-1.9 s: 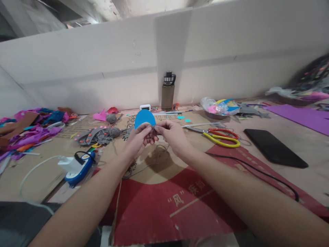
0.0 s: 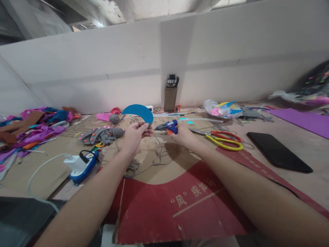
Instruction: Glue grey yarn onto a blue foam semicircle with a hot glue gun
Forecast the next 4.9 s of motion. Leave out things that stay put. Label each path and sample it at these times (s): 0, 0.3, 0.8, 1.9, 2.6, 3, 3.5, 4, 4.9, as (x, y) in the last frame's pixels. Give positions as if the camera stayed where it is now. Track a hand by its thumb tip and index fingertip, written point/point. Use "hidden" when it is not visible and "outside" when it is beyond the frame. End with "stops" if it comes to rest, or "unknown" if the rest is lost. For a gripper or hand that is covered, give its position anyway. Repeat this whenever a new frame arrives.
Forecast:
blue foam crescent: (139, 110) (136, 111) (135, 112) (135, 111) (133, 110) (134, 110) (137, 111) (134, 110) (149, 111)
blue hot glue gun: (171, 126) (177, 112) (168, 120) (167, 121) (168, 120) (167, 121) (166, 121) (167, 121) (161, 132)
right hand: (171, 134)/(172, 131) (174, 125)/(174, 117) (164, 129)/(163, 121) (165, 131)/(164, 124) (165, 130)/(166, 122) (165, 130)/(164, 124) (165, 131)/(164, 126) (165, 130)/(165, 123) (155, 131)/(156, 126)

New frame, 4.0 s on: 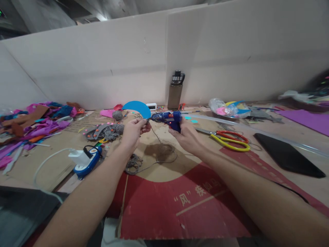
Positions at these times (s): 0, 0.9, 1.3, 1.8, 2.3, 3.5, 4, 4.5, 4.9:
blue foam crescent: (138, 106) (154, 108) (151, 107) (151, 106) (153, 106) (171, 114) (171, 116) (169, 116) (153, 107)
blue hot glue gun: (172, 118) (166, 129) stops
grey yarn strand: (163, 147) (165, 146) (168, 146) (169, 146) (169, 146) (169, 146) (169, 147) (167, 146) (162, 144)
left hand: (148, 119)/(147, 122) (155, 124)/(155, 123) (157, 123)/(157, 125) (159, 123)/(157, 126) (161, 123)/(160, 126) (164, 126)/(161, 125) (162, 126)/(160, 127) (161, 124)/(157, 125) (146, 117)/(144, 119)
right hand: (169, 128)/(169, 120) (159, 128)/(160, 123) (164, 123)/(164, 125) (165, 122)/(166, 126) (166, 124)/(168, 126) (164, 126)/(160, 127) (165, 127)/(163, 130) (164, 128)/(162, 130) (165, 128)/(167, 128)

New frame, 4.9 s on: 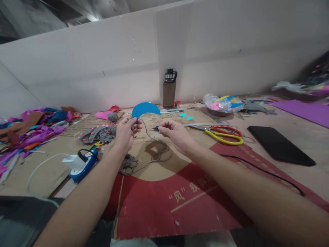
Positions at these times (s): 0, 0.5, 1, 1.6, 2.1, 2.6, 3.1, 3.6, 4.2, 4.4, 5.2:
blue foam crescent: (145, 108) (148, 109) (147, 109) (145, 108) (144, 111) (140, 108) (147, 111) (150, 111) stops
blue hot glue gun: (158, 128) (158, 128) (158, 128) (170, 122) (174, 110) (182, 102) (167, 116) (165, 119) stops
grey yarn strand: (157, 143) (157, 142) (156, 143) (157, 143) (155, 141) (157, 153) (158, 146) stops
left hand: (139, 118)/(137, 120) (140, 119)/(138, 121) (138, 119)/(138, 121) (138, 118)/(138, 120) (136, 120)/(136, 122) (133, 116)/(134, 117) (145, 119)/(144, 123) (146, 119)/(146, 123) stops
right hand: (158, 128)/(161, 128) (159, 124)/(160, 129) (161, 127)/(162, 128) (170, 131)/(172, 130) (169, 121)/(170, 117) (174, 113)/(175, 111) (165, 127)/(163, 122) stops

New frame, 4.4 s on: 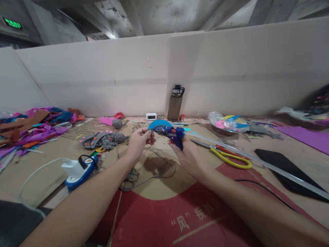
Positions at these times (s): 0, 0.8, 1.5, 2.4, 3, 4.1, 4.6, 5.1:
blue foam crescent: (158, 123) (160, 124) (158, 122) (159, 123) (155, 120) (172, 126) (173, 126) (180, 130)
blue hot glue gun: (174, 133) (174, 133) (175, 132) (174, 133) (176, 132) (172, 145) stops
grey yarn strand: (163, 160) (164, 161) (163, 160) (163, 160) (162, 163) (172, 164) (169, 163) (169, 163)
left hand: (154, 130)/(152, 134) (155, 131)/(154, 135) (152, 129)/(150, 132) (154, 130)/(152, 134) (148, 127)/(147, 130) (162, 132)/(162, 135) (163, 133)/(164, 135) (166, 135)/(165, 142)
right hand: (172, 142)/(171, 137) (172, 142)/(170, 136) (173, 142)/(172, 136) (172, 143)/(172, 136) (171, 142)/(172, 140) (168, 133)/(170, 136) stops

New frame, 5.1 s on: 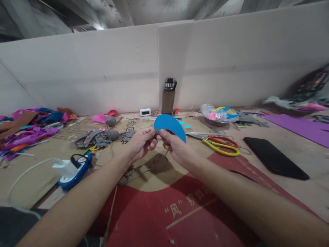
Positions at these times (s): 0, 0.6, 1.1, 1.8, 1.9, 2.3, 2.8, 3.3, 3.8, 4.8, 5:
blue foam crescent: (171, 123) (148, 120) (148, 118) (149, 118) (149, 120) (150, 118) (151, 117) (152, 116) (157, 119) (171, 125) (170, 124)
grey yarn strand: (161, 156) (163, 155) (155, 160) (152, 166) (151, 167) (152, 168) (155, 164) (156, 163) (158, 159) stops

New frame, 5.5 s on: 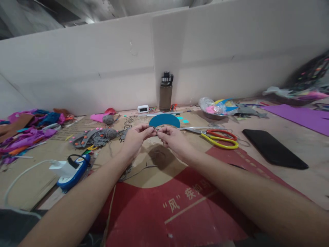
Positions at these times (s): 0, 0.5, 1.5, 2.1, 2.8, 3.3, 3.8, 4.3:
blue foam crescent: (165, 119) (148, 109) (143, 114) (148, 114) (147, 114) (145, 113) (144, 111) (153, 115)
blue hot glue gun: hidden (163, 133) (162, 117) (161, 121) (161, 122) (162, 121) (159, 127) (155, 132)
grey yarn strand: (155, 158) (149, 149) (151, 151) (152, 151) (151, 151) (151, 151) (151, 153) (149, 154)
left hand: (154, 128)/(153, 128) (139, 120)/(140, 120) (140, 123)/(140, 127) (144, 124)/(143, 129) (142, 123)/(142, 128) (140, 122)/(141, 126) (138, 121)/(138, 123) (143, 124)/(143, 125)
right hand: (156, 132)/(158, 134) (165, 134)/(168, 136) (162, 128)/(160, 121) (160, 132)/(159, 125) (161, 132)/(160, 128) (162, 131)/(160, 124) unknown

